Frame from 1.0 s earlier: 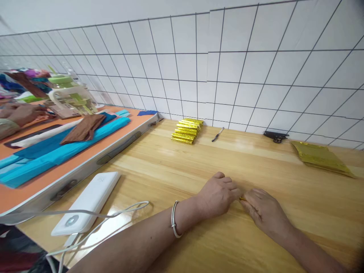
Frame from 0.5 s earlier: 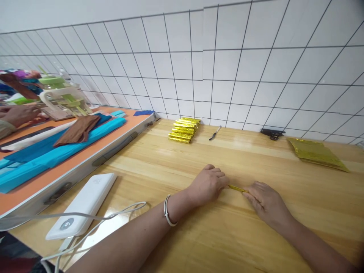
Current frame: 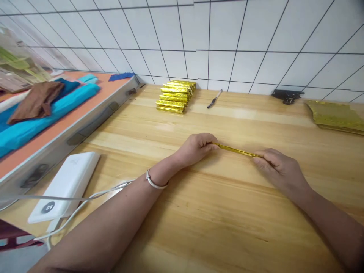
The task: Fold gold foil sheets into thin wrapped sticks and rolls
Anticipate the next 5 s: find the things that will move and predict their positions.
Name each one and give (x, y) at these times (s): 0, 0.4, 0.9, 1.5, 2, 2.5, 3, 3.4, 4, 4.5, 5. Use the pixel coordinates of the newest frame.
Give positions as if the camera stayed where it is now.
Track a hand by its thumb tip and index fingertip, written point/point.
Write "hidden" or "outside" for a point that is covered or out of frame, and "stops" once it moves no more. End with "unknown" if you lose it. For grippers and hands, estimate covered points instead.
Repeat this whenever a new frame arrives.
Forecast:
thin folded gold foil stick: (237, 151) (236, 151) (234, 152) (234, 151) (233, 150) (237, 160) (242, 168) (241, 171) (238, 170) (237, 168) (236, 164)
left hand: (217, 146)/(218, 147) (218, 148)/(207, 147) (216, 145)/(211, 146) (215, 139)/(212, 142) (213, 143)/(214, 143) (226, 158)/(223, 160) (234, 169)/(235, 170) (230, 167)/(230, 171) (228, 168)/(228, 169) (227, 167)/(230, 167) (225, 161)/(224, 160)
right hand: (258, 160)/(252, 158) (257, 160)/(260, 167) (257, 162)/(256, 164) (255, 165)/(259, 171) (257, 162)/(257, 163) (251, 165)/(249, 158) (252, 171)/(244, 174) (249, 173)/(249, 180) (251, 173)/(245, 177) (250, 172)/(246, 176) (250, 171)/(256, 177)

